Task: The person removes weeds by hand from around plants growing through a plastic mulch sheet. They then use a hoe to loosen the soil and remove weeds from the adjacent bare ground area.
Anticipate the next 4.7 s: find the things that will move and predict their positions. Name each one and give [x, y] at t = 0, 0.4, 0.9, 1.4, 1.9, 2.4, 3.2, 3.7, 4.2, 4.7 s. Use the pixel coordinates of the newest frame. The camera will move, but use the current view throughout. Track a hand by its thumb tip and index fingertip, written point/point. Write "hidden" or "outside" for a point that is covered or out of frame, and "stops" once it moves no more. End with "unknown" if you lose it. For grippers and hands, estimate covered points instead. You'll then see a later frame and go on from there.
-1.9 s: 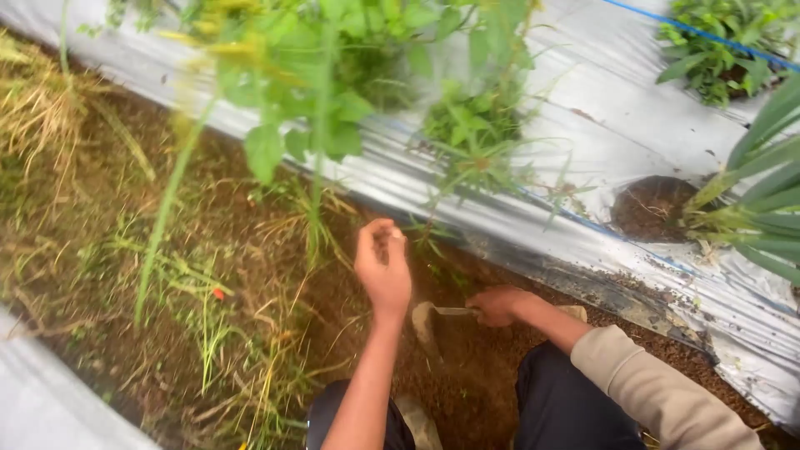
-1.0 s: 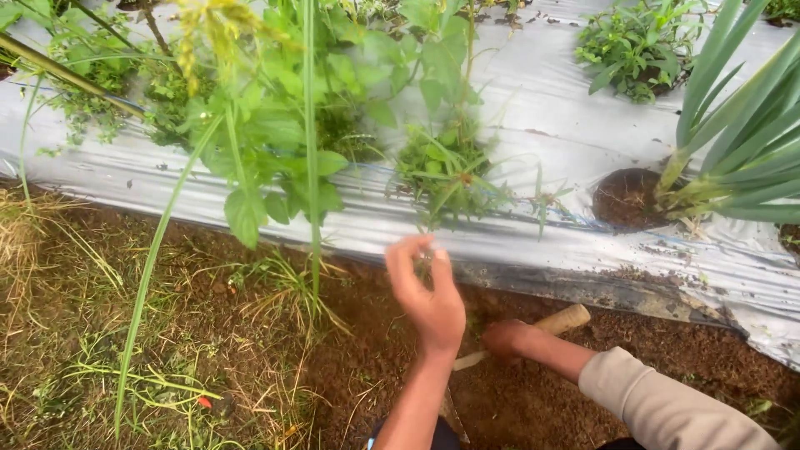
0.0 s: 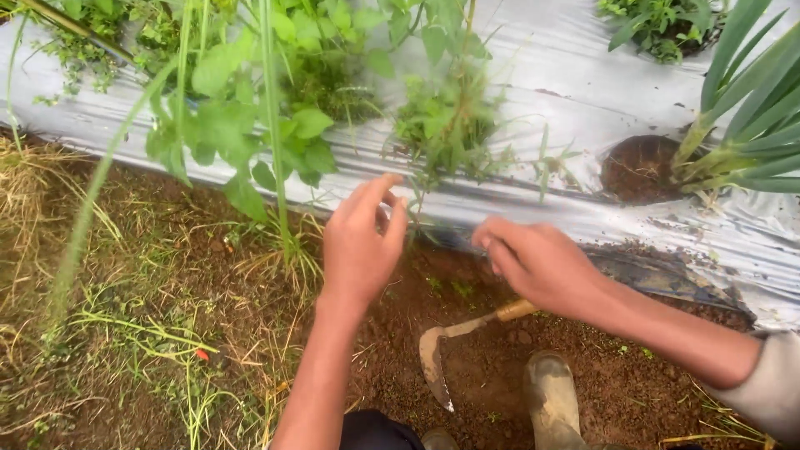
grass weed with large root ball: [458, 125] [458, 125] [458, 125] [452, 112] [462, 127] [470, 136] [472, 139] [471, 133] [471, 151] [470, 141]
left hand: [404, 206]/[403, 180] [427, 219]/[426, 207] [424, 216]/[423, 216] [437, 220]/[432, 211] [437, 226]/[433, 218] [437, 231]/[434, 218] [435, 234]/[437, 204] [439, 232]/[439, 202] stops
right hand: [495, 250]/[481, 257] [490, 225]/[473, 225] [427, 204]/[410, 188] [441, 159]/[427, 144] [456, 161]/[459, 163] [459, 179]/[470, 183] [460, 186]/[475, 196] [457, 165]/[475, 183] [464, 186]/[484, 200] [462, 166]/[487, 185]

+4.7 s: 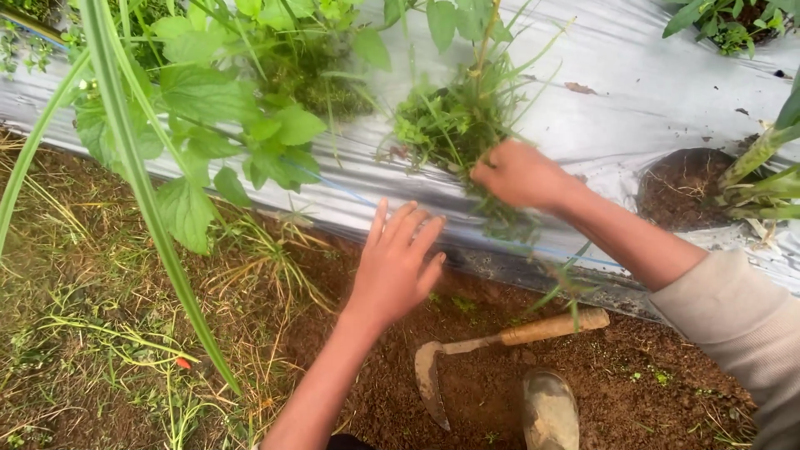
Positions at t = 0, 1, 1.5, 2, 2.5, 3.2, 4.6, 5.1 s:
grass weed with large root ball: [484, 160] [536, 145] [553, 162] [499, 375] [487, 368] stops
tuft of thin grass: hidden hidden hidden [495, 118] [495, 118] [496, 77] [493, 104] [495, 108]
left hand: [441, 256]/[444, 222] [453, 273]/[455, 233] [445, 254]/[450, 210] [418, 215]/[437, 176] [432, 168]/[433, 164] [485, 142]/[499, 90] [469, 148]/[488, 91] [476, 147]/[492, 86]
right hand: [471, 180]/[498, 201] [568, 171]/[570, 177] [602, 171]/[614, 206] [515, 394]/[524, 403] [474, 269]/[462, 253] [482, 126]/[506, 84] [493, 122]/[488, 137] [494, 126]/[493, 147]

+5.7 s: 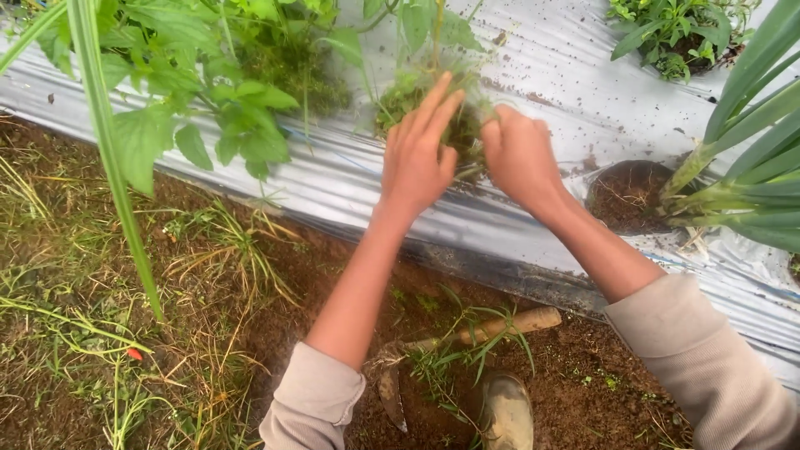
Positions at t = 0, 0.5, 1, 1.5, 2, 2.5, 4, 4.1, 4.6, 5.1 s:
tuft of thin grass: [478, 110] [433, 289] [447, 315] stops
small weed sprig with soil: hidden hidden hidden [450, 132] [449, 127] [454, 130] [500, 141] [489, 164] hidden hidden
left hand: [443, 149]/[463, 92] [425, 136]/[445, 112] [426, 143]/[439, 114] [428, 145]/[441, 116] [428, 146]/[441, 119] [429, 146]/[440, 129] [426, 146]/[436, 129] [424, 142]/[435, 127] [422, 145]/[434, 97] [422, 145]/[424, 106]
right hand: [494, 127]/[488, 152] [466, 298]/[467, 318] [478, 153]/[483, 127] [448, 152]/[445, 138] [441, 140]/[440, 143] [451, 143]/[459, 142] [501, 139]/[502, 162] [488, 191]/[486, 203] [456, 199]/[448, 187] [430, 152]/[430, 153]

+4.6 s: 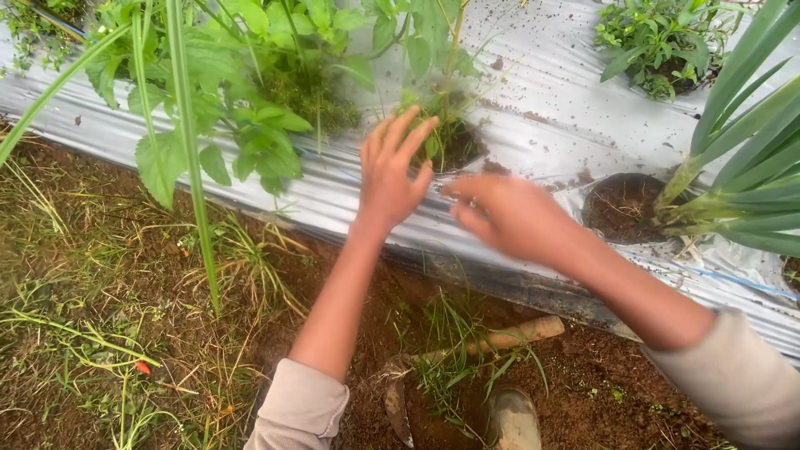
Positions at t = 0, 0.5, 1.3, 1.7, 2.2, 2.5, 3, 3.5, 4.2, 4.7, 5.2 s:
thin-stemmed green weed: [438, 140] [433, 143] [455, 144] [444, 136] [437, 145] [445, 138] [439, 150] [420, 288] [434, 335] stops
leafy weed clump: [419, 112] [419, 112] [419, 112] [419, 112] [419, 112] [419, 112] [419, 112] [419, 112] [415, 132] [430, 97] [389, 101]
left hand: [425, 161]/[436, 117] [425, 162]/[426, 126] [418, 138]/[412, 103] [416, 144]/[415, 116] [417, 149]/[418, 129] [418, 150]/[420, 132] [416, 154]/[419, 130] [394, 155]/[407, 123] [421, 187]/[437, 181] [438, 156]/[441, 136] [412, 157]/[424, 130]
right hand: [457, 210]/[449, 200] [432, 169]/[432, 170] [464, 169]/[459, 184] [455, 148]/[451, 158] [445, 158]/[448, 175] [458, 146]/[456, 163] [446, 178]/[457, 188] [464, 318]/[454, 320] [467, 153]/[448, 141] [476, 142]/[462, 132] [478, 144]/[463, 130]

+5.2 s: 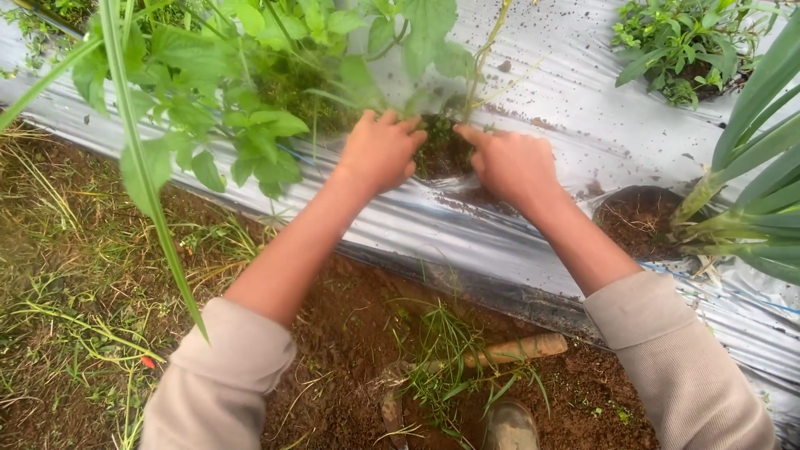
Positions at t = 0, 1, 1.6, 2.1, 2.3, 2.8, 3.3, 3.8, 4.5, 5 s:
leafy weed clump: [381, 106] [370, 123] [375, 145] [390, 150] [394, 141] [391, 130] [403, 293] [390, 346] stops
left hand: [411, 161]/[423, 134] [414, 164]/[399, 142] [391, 173]/[386, 179] [392, 163]/[386, 176] [381, 141]/[373, 154] [389, 107]/[360, 145] [406, 306]/[380, 315] [462, 220]/[448, 199] [436, 182]/[421, 185] [426, 172]/[417, 176]
right hand: [478, 150]/[463, 135] [470, 161]/[460, 144] [469, 168]/[456, 144] [469, 168]/[456, 142] [468, 170]/[456, 145] [482, 162]/[458, 138] [475, 169]/[459, 145] stops

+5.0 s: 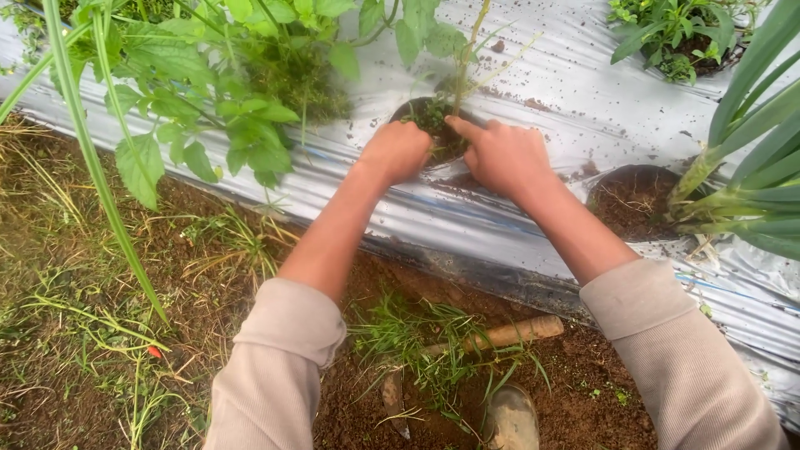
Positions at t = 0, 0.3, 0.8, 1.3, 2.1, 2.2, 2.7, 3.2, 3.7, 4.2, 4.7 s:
small weed with muddy roots: [421, 144] [416, 139] [395, 140] [374, 227] [411, 206] [415, 216] hidden hidden hidden hidden hidden
left hand: [422, 158]/[414, 161] [414, 147]/[406, 151] [396, 135]/[382, 152] [373, 204]/[358, 252] [430, 224]/[411, 195] [436, 227]/[429, 220] [458, 237]/[460, 226] [436, 165]/[435, 164] [443, 167]/[447, 163] [432, 149]/[434, 148] [430, 175]/[431, 174]
right hand: [473, 150]/[454, 129] [475, 153]/[456, 130] [474, 151]/[457, 130] [471, 154]/[455, 130] [472, 148]/[454, 128] [472, 149]/[454, 128] [470, 136]/[463, 132] [460, 156]/[465, 142] [467, 153]/[459, 152] [461, 163]/[465, 155] [462, 155]/[466, 160]

